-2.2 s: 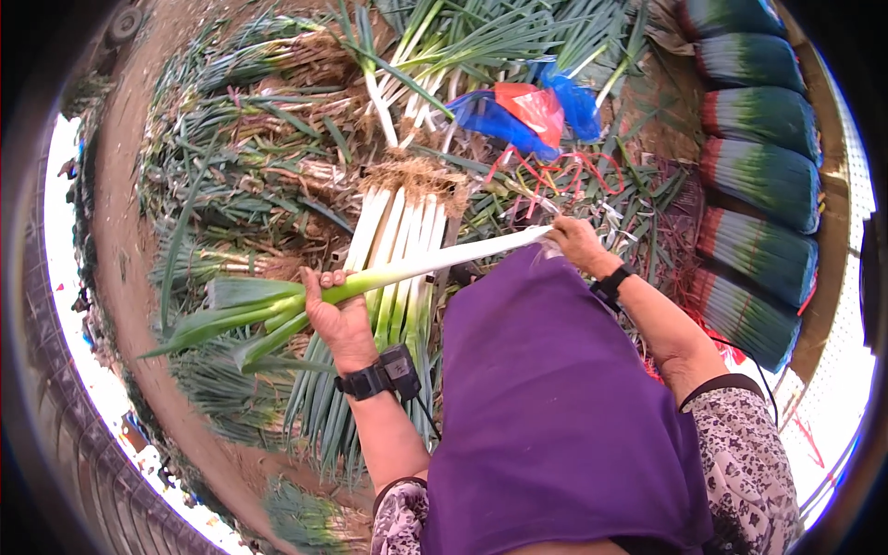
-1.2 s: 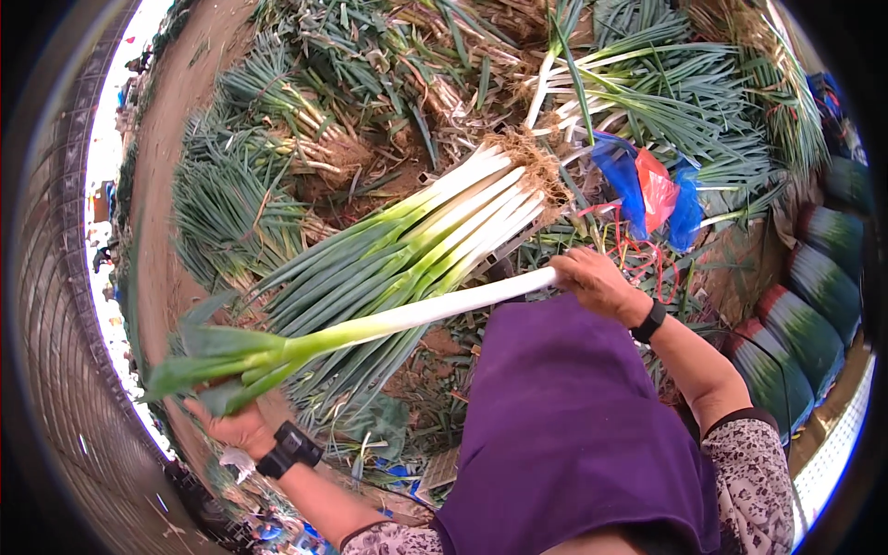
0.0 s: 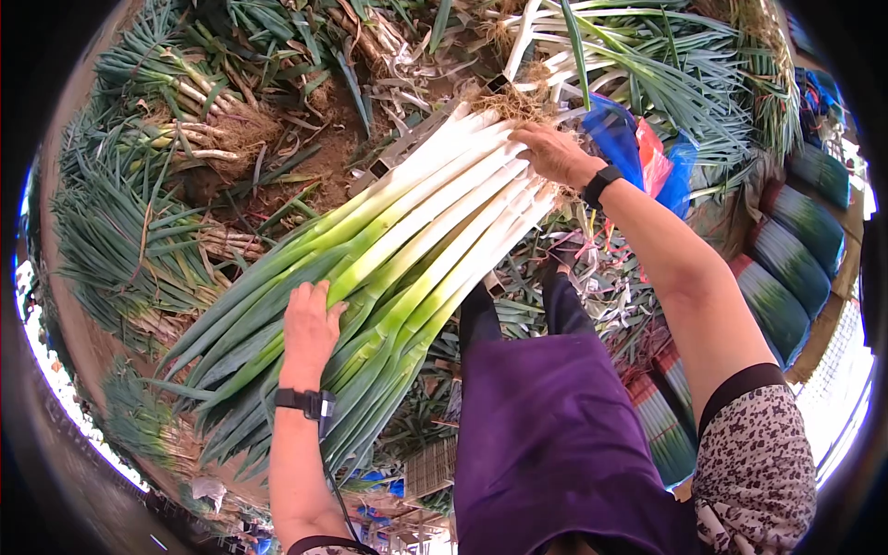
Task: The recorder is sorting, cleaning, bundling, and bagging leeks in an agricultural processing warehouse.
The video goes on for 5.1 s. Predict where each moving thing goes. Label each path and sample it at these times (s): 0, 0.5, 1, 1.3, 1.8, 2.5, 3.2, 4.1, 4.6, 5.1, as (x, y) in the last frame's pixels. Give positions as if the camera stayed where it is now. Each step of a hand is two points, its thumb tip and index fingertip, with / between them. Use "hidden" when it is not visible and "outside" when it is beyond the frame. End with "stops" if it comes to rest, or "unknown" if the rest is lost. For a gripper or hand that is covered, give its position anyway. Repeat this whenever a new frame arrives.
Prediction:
peeled leek with long white stalk: (391, 241) (388, 242) (383, 255) (369, 268) (405, 232) stops
left hand: (339, 308)/(325, 287) (342, 303)/(324, 292) (353, 312)/(327, 280) (266, 401)/(234, 368) (383, 278)/(339, 223) (422, 311)/(370, 247) (423, 299)/(366, 241) (425, 296)/(370, 239) (418, 304)/(362, 249) (420, 300)/(365, 249)
right hand: (518, 153)/(511, 142) (521, 148)/(519, 145) (513, 148)/(511, 143) (518, 146)/(517, 141) (501, 152)/(504, 133) (489, 163)/(491, 134) (485, 155)/(488, 122) (603, 298)/(607, 297) (545, 191)/(575, 207) (514, 182)/(545, 223)

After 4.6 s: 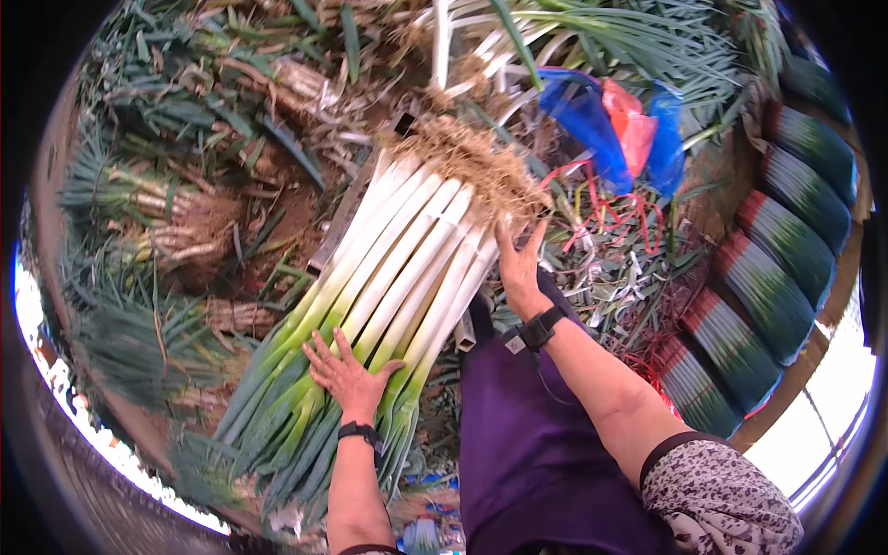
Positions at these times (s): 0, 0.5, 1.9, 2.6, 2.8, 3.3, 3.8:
left hand: (401, 362)/(334, 330) (402, 358)/(338, 327) (392, 367)/(326, 336) (388, 374)/(321, 333) (368, 375)/(326, 331) (443, 308)/(475, 271) (441, 304)/(465, 279)
right hand: (496, 226)/(543, 221) (468, 215)/(519, 237) (462, 219)/(511, 234) (458, 224)/(510, 246) (452, 226)/(502, 249) (486, 264)/(486, 249) (523, 162)/(510, 176)

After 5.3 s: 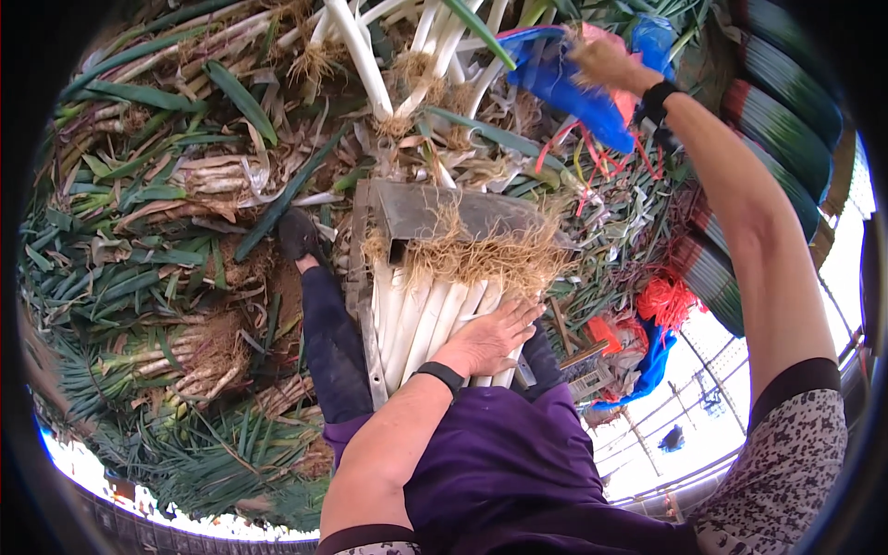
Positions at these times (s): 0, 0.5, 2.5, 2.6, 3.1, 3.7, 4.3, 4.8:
pink plastic tying string: hidden hidden (547, 342) (542, 347) (477, 362) (525, 264) (345, 268) (272, 271)
left hand: (517, 361)/(531, 330) (509, 366)/(521, 332) (549, 355)/(540, 355) (541, 363)/(534, 360) (360, 358)/(364, 311) (362, 268)/(370, 267) (299, 267)/(295, 260) (331, 279)/(340, 276)
right hand: (575, 76)/(558, 57) (471, 170)/(463, 171) (579, 344)/(617, 303) (578, 323)/(611, 286) (526, 363)/(526, 361) (603, 272)/(601, 270) (496, 267)/(496, 268) (477, 286)/(478, 285)

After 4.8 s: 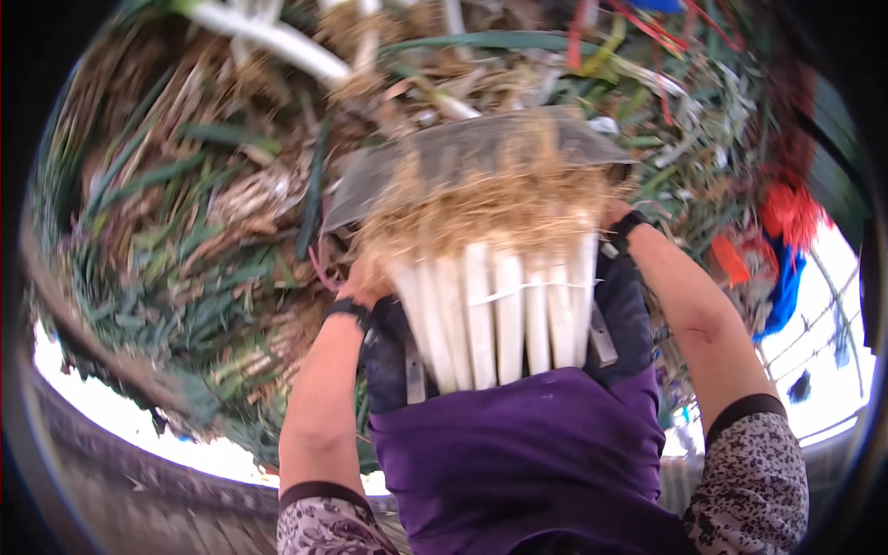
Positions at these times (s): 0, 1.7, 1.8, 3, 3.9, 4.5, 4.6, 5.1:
pink plastic tying string: (319, 264) (405, 291) (415, 282) (426, 286) (402, 287) (395, 289) (390, 285) (383, 284)
left hand: (380, 253)/(390, 248) (420, 334)/(429, 329) (414, 322)/(424, 319) (405, 237)/(408, 236) (337, 186)/(374, 189) (452, 287)/(404, 267) (445, 277)/(409, 261) (457, 310)/(414, 291)
right hand: (560, 218)/(562, 216) (465, 339)/(437, 324) (469, 338)/(449, 324) (470, 367)/(476, 365) (434, 372)/(477, 372) (425, 337)/(484, 352) (422, 334)/(482, 349) (406, 319)/(461, 348)

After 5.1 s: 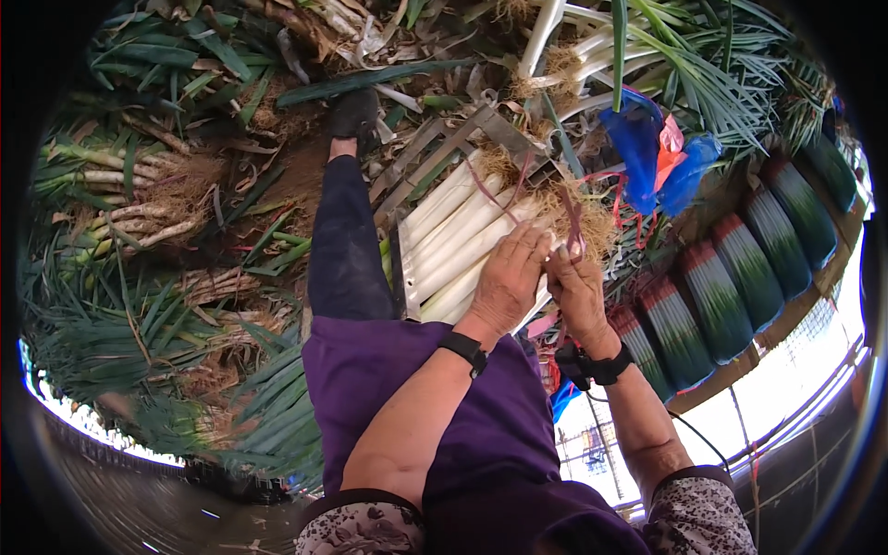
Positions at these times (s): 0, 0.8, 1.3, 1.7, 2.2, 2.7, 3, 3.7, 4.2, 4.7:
pink plastic tying string: (511, 212) (537, 246) (524, 248) (506, 225) (517, 245) (544, 219) (542, 240) (523, 226) (514, 216) (501, 203)
left hand: (540, 262)/(545, 235) (510, 263)/(505, 253) (526, 224)/(509, 243) (537, 206)/(521, 233) (536, 224)/(525, 236) (545, 230)/(520, 233) (530, 227)/(515, 232) (525, 227)/(522, 225) (469, 179)/(480, 191) (460, 175)/(467, 190)
right hand: (560, 246)/(552, 283) (505, 251)/(519, 211) (578, 288)/(574, 298) (559, 248)/(558, 260) (580, 260)/(557, 269) (564, 232)/(552, 234) (558, 281)/(560, 267) (535, 240)/(522, 236) (552, 235)/(546, 229) (551, 229)/(534, 226)

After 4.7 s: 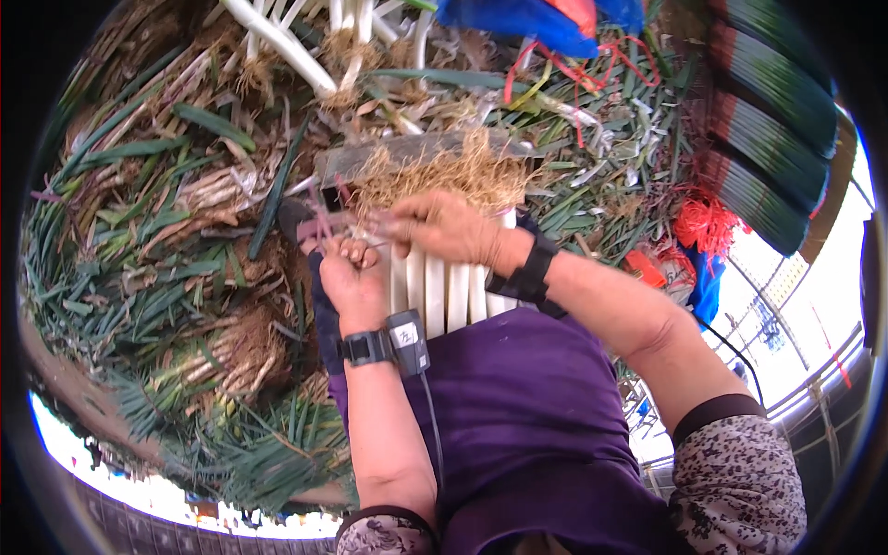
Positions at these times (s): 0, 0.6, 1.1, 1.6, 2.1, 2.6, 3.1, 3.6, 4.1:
pink plastic tying string: (354, 236) (366, 227) (381, 229) (385, 220) (408, 218) (398, 212) (388, 225) (401, 230) (391, 232)
left hand: (330, 233)/(336, 243) (292, 248)/(324, 226) (357, 235)/(363, 225) (339, 232)/(349, 231) (372, 216)/(371, 208) (370, 208)/(374, 207) (351, 216)/(364, 230) (355, 220)/(364, 230) (342, 242)/(356, 249)
right hand: (386, 229)/(382, 235) (411, 208)/(424, 221) (413, 193)/(426, 210) (405, 195)/(425, 214) (414, 179)/(428, 198) (416, 176)/(429, 198) (429, 180)/(452, 208) (437, 179)/(451, 201) (412, 179)/(429, 198)

